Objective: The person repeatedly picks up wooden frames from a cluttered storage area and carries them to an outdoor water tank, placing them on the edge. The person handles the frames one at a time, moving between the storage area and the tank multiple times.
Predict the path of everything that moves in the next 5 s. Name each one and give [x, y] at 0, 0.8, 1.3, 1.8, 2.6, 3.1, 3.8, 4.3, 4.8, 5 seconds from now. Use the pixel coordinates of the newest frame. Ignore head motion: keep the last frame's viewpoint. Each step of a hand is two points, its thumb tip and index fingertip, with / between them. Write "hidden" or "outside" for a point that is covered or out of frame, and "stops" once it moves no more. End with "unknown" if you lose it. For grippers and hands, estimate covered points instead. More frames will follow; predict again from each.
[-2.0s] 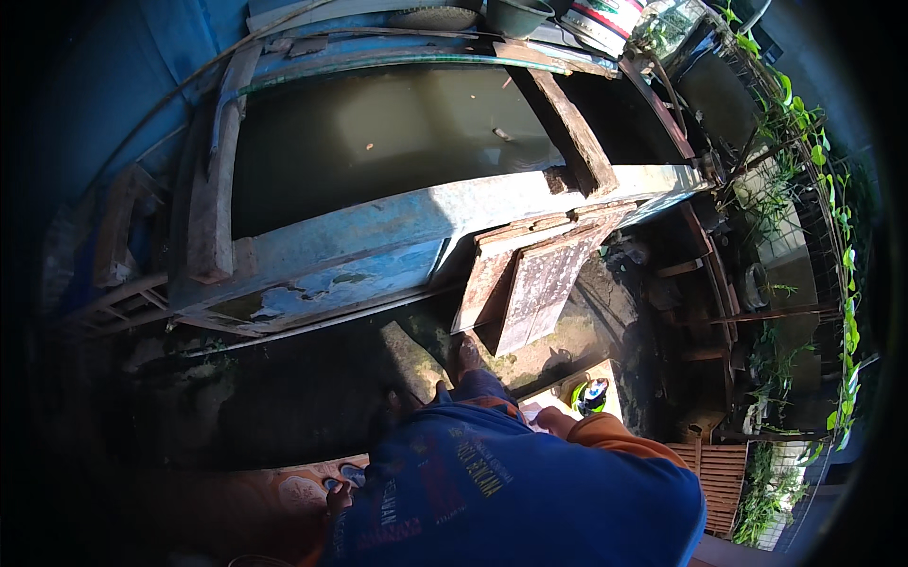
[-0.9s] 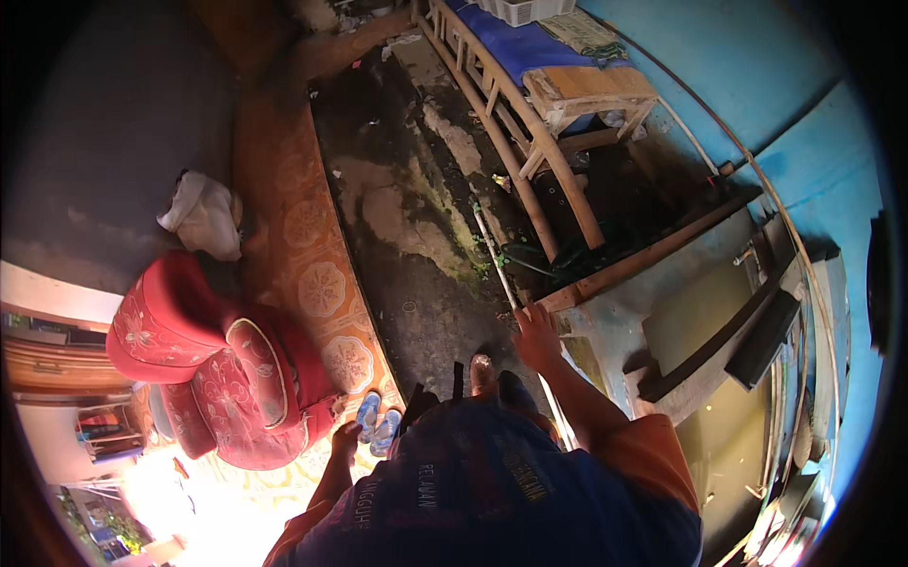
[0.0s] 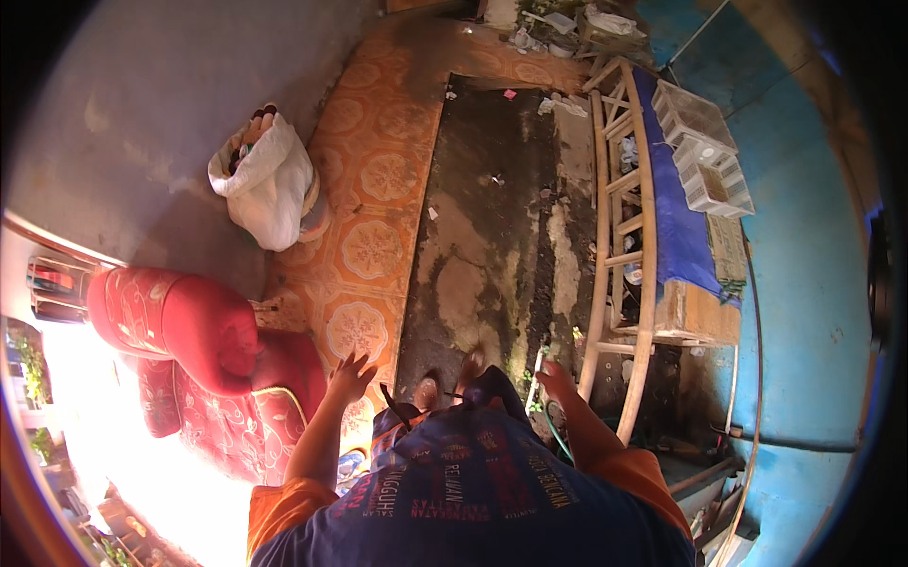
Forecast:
left hand: [378, 371]/[367, 355] [353, 278]/[345, 285] [330, 194]/[329, 206] [329, 92]/[327, 102] [337, 64]/[335, 70] [355, 22]/[354, 23] [375, 0]/[374, 3] outside outside outside
right hand: [536, 377]/[544, 368] [523, 173]/[527, 175] [510, 161]/[517, 168] [468, 108]/[472, 114] [442, 4]/[447, 11] [456, 20]/[458, 26] outside outside stops

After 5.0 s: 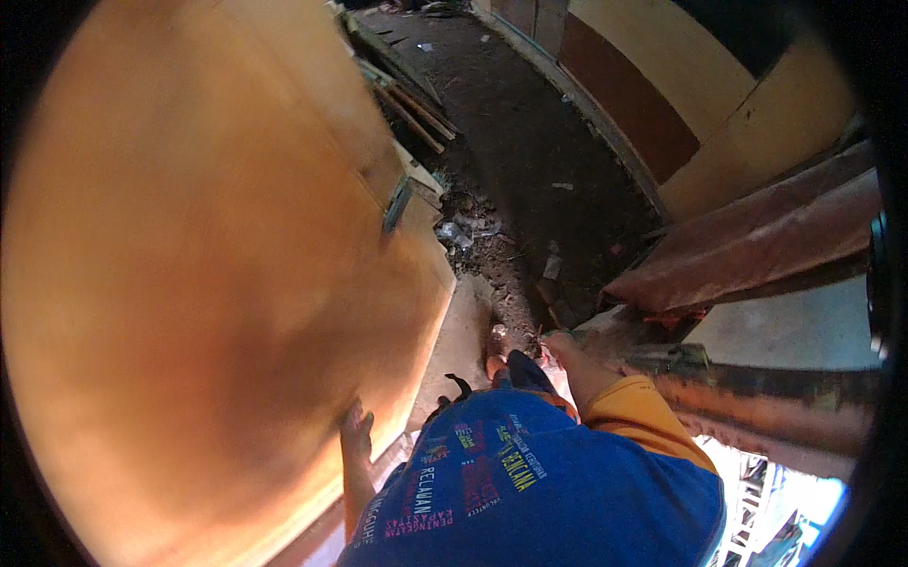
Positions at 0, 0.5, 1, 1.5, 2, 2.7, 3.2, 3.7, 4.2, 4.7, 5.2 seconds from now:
studded wooden frame: hidden hidden [408, 102] [408, 102] [408, 102] [408, 102] [408, 102] [407, 104] [419, 86] [439, 72] [482, 90]
left hand: [371, 413]/[359, 398] [388, 402]/[384, 408] [400, 352]/[396, 361] [432, 302]/[425, 319] [456, 227]/[451, 253] [429, 91]/[412, 106] [418, 95]/[396, 114] [419, 99]/[396, 119] [429, 76]/[424, 85] [450, 60]/[448, 69] [505, 63]/[501, 75]
right hand: [538, 338]/[543, 342] [554, 302]/[559, 309] [536, 234]/[542, 238] [547, 172]/[554, 176] [599, 147]/[605, 154] [583, 97]/[589, 103] [543, 45]/[546, 49] [525, 26]/[528, 30] [515, 20]/[519, 25] [446, 24]/[445, 25] [402, 84]/[388, 90]

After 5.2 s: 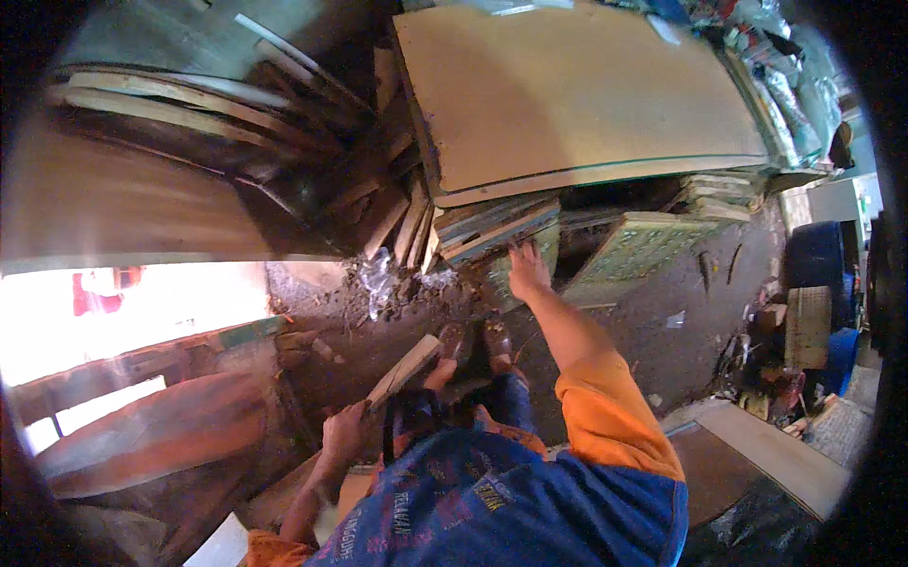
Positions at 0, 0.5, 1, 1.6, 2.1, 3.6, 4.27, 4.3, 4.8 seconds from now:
studded wooden frame: [402, 373] [406, 387] [455, 381] [360, 386] [372, 400] [340, 501] [339, 485] [339, 485] [351, 474]
studded wooden frame: [516, 266] [529, 284] [486, 338] [420, 388] [411, 406] [356, 492] [353, 481] [354, 480] [362, 471]
stack of wooden frames with blue edges: [495, 231] [495, 231] [495, 231] [495, 231] [497, 252] [511, 246] [537, 292] [538, 292] [531, 303]
left hand: [373, 418]/[366, 403] [367, 433]/[369, 418] [425, 416]/[425, 400] [398, 406]/[395, 399] [374, 463]/[371, 455] [391, 524]/[382, 525] [379, 512]/[372, 511] [379, 511]/[372, 511] [381, 501]/[374, 503]
right hand: [515, 271]/[516, 248] [525, 278]/[520, 267] [499, 347]/[499, 343] [438, 387]/[434, 376] [507, 239]/[503, 201] [507, 222]/[545, 237] [551, 264]/[590, 280] [551, 263]/[591, 281] [545, 281]/[552, 280]

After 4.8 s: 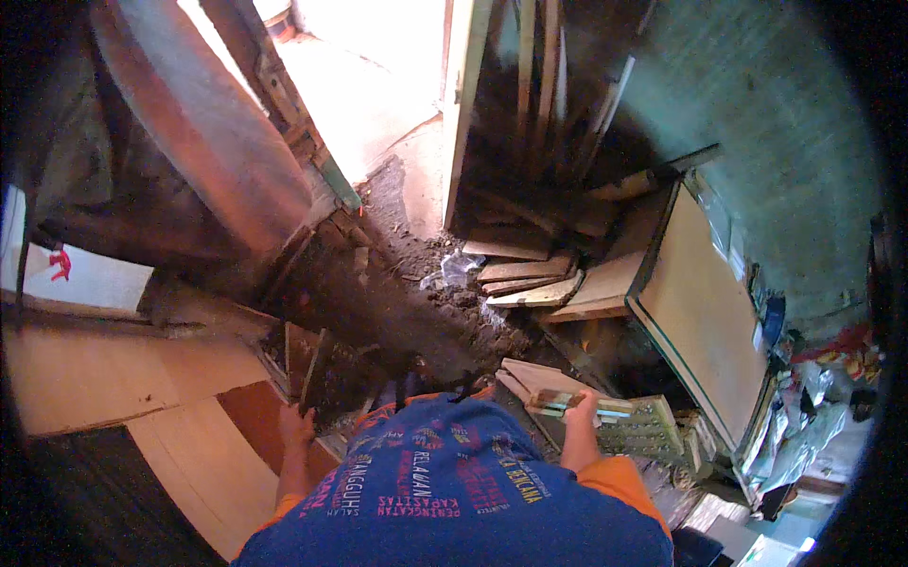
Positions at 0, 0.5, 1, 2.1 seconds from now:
studded wooden frame: [297, 363] [298, 365] [269, 354] [273, 259]
studded wooden frame: [321, 373] [320, 374] [308, 365] [292, 268]
stack of wooden frames with blue edges: [560, 393] [548, 348] [538, 339] [416, 166]
left hand: [312, 412]/[301, 407] [305, 414]/[295, 410] [282, 400]/[270, 398] [270, 306]/[261, 302]
right hand: [583, 389]/[584, 392] [558, 346]/[595, 335] [549, 336]/[581, 304] [416, 136]/[431, 100]

